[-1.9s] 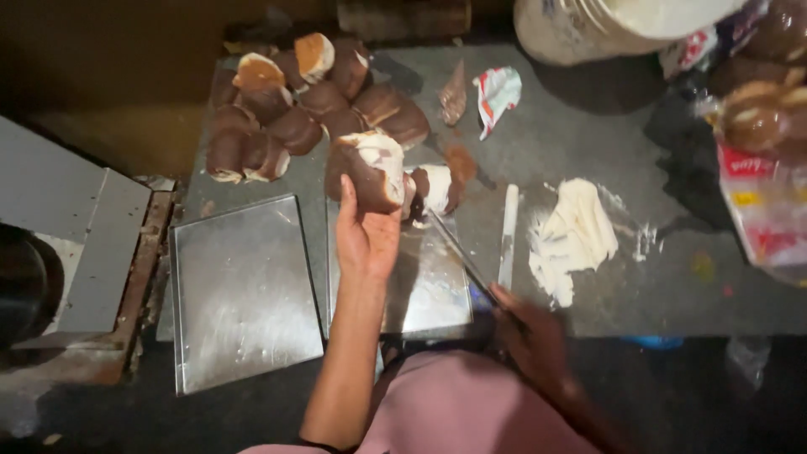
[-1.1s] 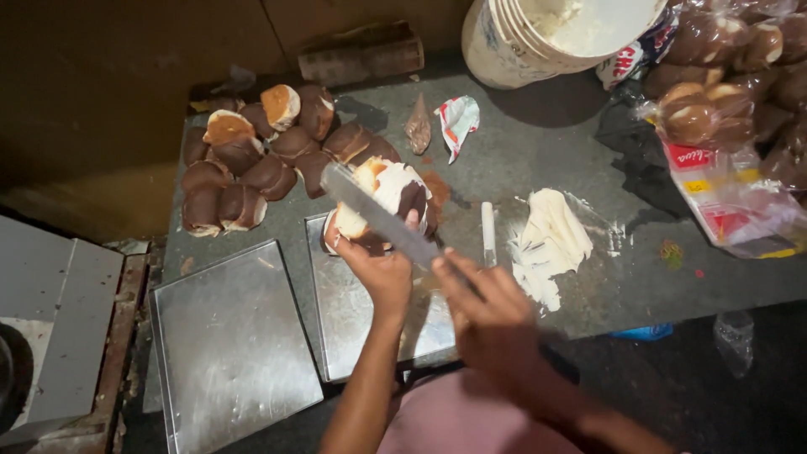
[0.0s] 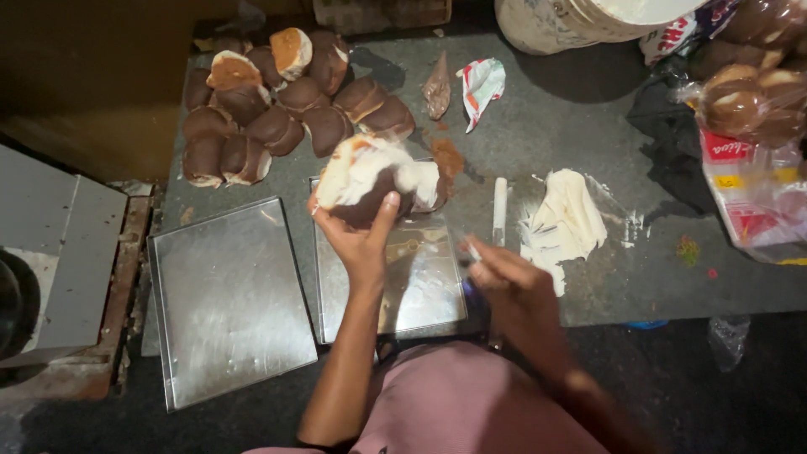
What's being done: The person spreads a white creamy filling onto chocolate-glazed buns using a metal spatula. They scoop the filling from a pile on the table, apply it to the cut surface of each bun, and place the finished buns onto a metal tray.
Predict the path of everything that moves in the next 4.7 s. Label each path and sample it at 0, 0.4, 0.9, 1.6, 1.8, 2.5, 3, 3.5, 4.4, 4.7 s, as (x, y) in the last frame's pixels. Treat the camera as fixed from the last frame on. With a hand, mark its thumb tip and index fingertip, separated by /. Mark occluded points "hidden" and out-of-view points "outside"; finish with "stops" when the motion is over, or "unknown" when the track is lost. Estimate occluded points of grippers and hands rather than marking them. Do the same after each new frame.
long serrated knife with black handle: (451, 230) (454, 217) (351, 269) (447, 196) (448, 200) (436, 203) (441, 207) (439, 211) (449, 214) (442, 197)
chocolate-glazed bun: (364, 182) (369, 182) (362, 189) (384, 196) (385, 198) (367, 202) (359, 201) (359, 196) (340, 180) (368, 184)
left hand: (391, 200)/(328, 174) (402, 202)/(334, 182) (388, 202)/(336, 191) (361, 209)/(373, 191) (365, 208)/(375, 190) (361, 211)/(355, 184) (351, 198)/(350, 175) (359, 198)/(340, 180) (368, 191)/(314, 180) (413, 198)/(338, 193)
right hand: (476, 265)/(467, 236) (475, 253)/(449, 247) (418, 317)/(401, 293) (473, 257)/(473, 219) (472, 259)/(473, 223) (465, 259)/(463, 225) (468, 263)/(466, 231) (467, 265)/(466, 232) (473, 259)/(459, 242) (460, 243)/(446, 221)

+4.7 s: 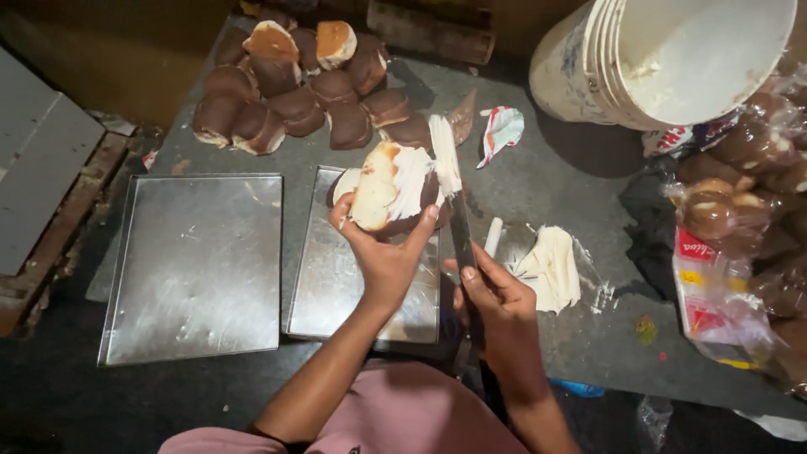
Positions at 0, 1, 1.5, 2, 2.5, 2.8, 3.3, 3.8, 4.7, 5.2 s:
long serrated knife with black handle: (458, 221) (442, 220) (401, 257) (448, 236) (538, 323) (531, 344) (534, 294) (514, 286) (488, 244) (442, 253)
chocolate-glazed bun: (392, 189) (389, 198) (373, 201) (347, 219) (399, 242) (436, 253) (451, 273) (419, 220) (422, 212) (366, 213)
left hand: (430, 214)/(360, 189) (417, 225)/(357, 190) (396, 222)/(355, 187) (316, 213)/(333, 205) (378, 225)/(385, 224) (424, 244)/(427, 226) (444, 264)/(451, 248) (406, 231)/(404, 200) (438, 245)/(391, 202) (357, 223)/(333, 207)
right hand: (465, 268)/(454, 245) (459, 285)/(456, 253) (433, 310)/(426, 280) (475, 292)/(478, 264) (544, 385)/(555, 358) (525, 413)/(531, 384) (561, 345)/(542, 311) (515, 340)/(517, 314) (475, 306)/(483, 275) (461, 324)/(455, 291)

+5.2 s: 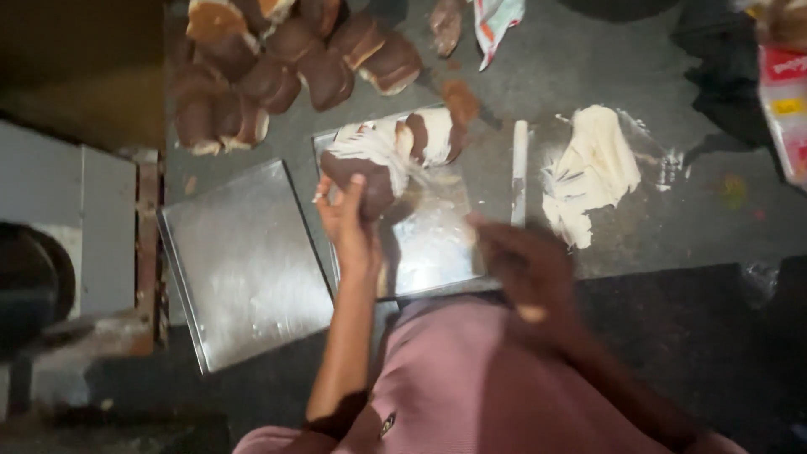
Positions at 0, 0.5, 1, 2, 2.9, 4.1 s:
long serrated knife with black handle: (441, 198) (518, 170) (545, 206) (506, 202) stops
chocolate-glazed bun: (366, 168) (296, 157) (308, 147) (310, 152) (331, 148) (328, 149)
left hand: (358, 184)/(332, 173) (276, 151)/(294, 144) (296, 141)/(312, 146) (306, 143)/(308, 149) (313, 148)/(323, 143) (349, 183)/(304, 150)
right hand: (493, 259)/(477, 226) (533, 217)/(539, 190) (536, 219)/(562, 199) (361, 174)/(352, 135) (427, 195)/(442, 153) (392, 180)/(425, 148)

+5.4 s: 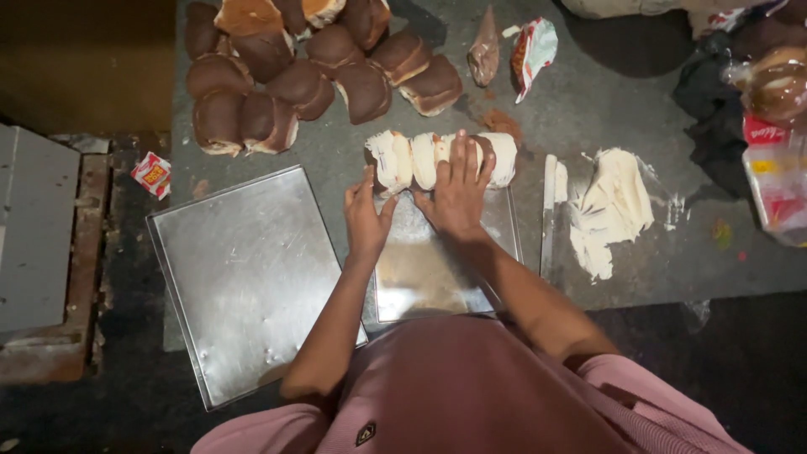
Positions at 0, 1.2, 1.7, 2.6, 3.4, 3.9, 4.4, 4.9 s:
long serrated knife with black handle: (559, 233) (574, 247) (564, 249) (612, 259) (576, 218) (640, 187) (594, 203) (576, 207)
chocolate-glazed bun: (388, 161) (375, 172) stops
chocolate-glazed bun: (431, 84) (431, 84) (435, 89) (442, 113) (476, 137) (538, 138) (503, 137) (496, 146)
left hand: (395, 199)/(370, 167) (373, 134)/(352, 91) (450, 69)/(426, 62) (446, 105)/(449, 102) (458, 136)/(467, 119) (581, 156)/(501, 124) (550, 153)/(456, 133) (529, 156)/(460, 140)
right hand: (416, 192)/(442, 161) (557, 283)/(573, 269) (555, 299)/(567, 274) (607, 302)/(603, 285) (591, 278)/(588, 250) (631, 241)/(595, 221) (595, 246)/(569, 222) (585, 277)/(581, 247)

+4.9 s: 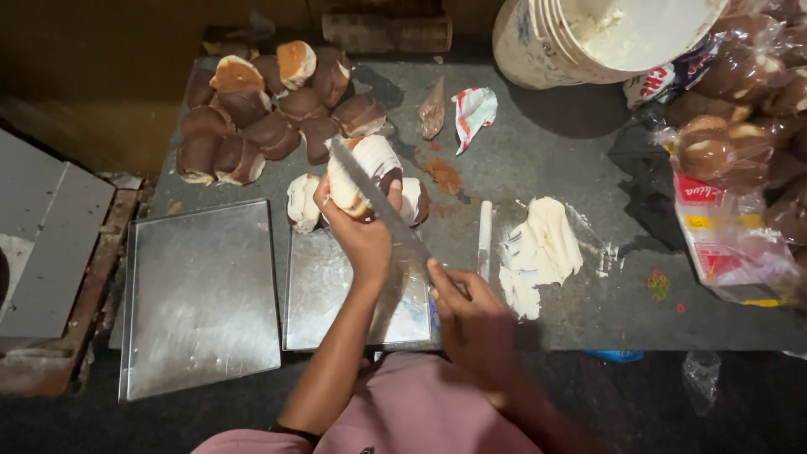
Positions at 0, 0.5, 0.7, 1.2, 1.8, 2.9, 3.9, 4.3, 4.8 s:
long serrated knife with black handle: (393, 221) (414, 216) (404, 234) (394, 229) (436, 238) (549, 252) (579, 301) (539, 300) (468, 224)
chocolate-glazed bun: (364, 177) (353, 168) (345, 168) (349, 172) (336, 172) (410, 252) stops
chocolate-glazed bun: (319, 139) (319, 139) (319, 139) (319, 139) (319, 139) (319, 139) (318, 133) (356, 158) (392, 197)
left hand: (397, 187)/(335, 170) (386, 192)/(335, 164) (379, 183)/(322, 159) (383, 191)/(326, 163) (342, 187)/(320, 164) (407, 248)/(410, 250) (342, 134)/(304, 116) (342, 154)/(342, 141) (370, 192)/(378, 182)
right hand: (438, 294)/(431, 265) (456, 281)/(455, 253) (447, 301)/(442, 272) (440, 299)/(435, 268) (461, 291)/(445, 263) (545, 303)/(554, 279) (574, 336)/(589, 314) (548, 341)/(553, 326) (487, 287)/(485, 263)

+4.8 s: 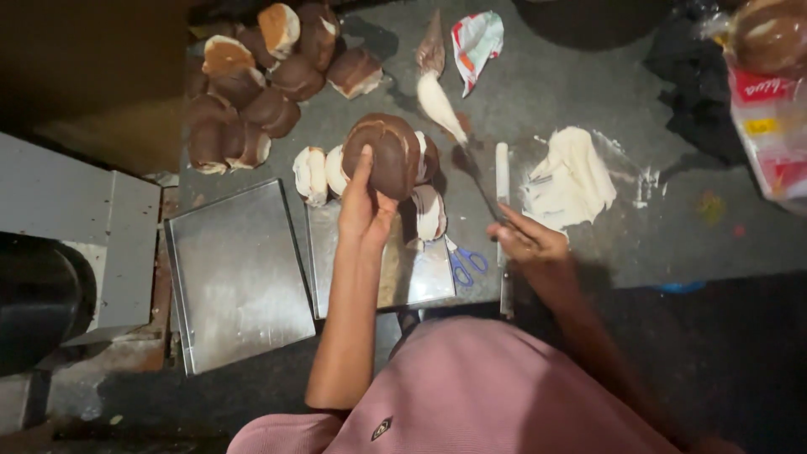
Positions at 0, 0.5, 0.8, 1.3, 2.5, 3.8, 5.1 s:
long serrated knife with black handle: (477, 170) (437, 195) (443, 173) (402, 118) (407, 121) (432, 177) (344, 197)
chocolate-glazed bun: (382, 155) (319, 117) (298, 102) (318, 108) (294, 133) (288, 144) (301, 161)
left hand: (365, 153)/(374, 141) (306, 119)/(324, 99) (349, 116)/(300, 103) (381, 126)/(320, 107) (334, 138)/(306, 116) (345, 138)/(284, 125) (361, 168)/(301, 158)
right hand: (504, 236)/(501, 210) (473, 257)/(472, 229) (479, 228)/(464, 206) (459, 201)/(456, 168) (454, 211)/(452, 177) (454, 221)/(436, 198) (407, 255)/(394, 230)

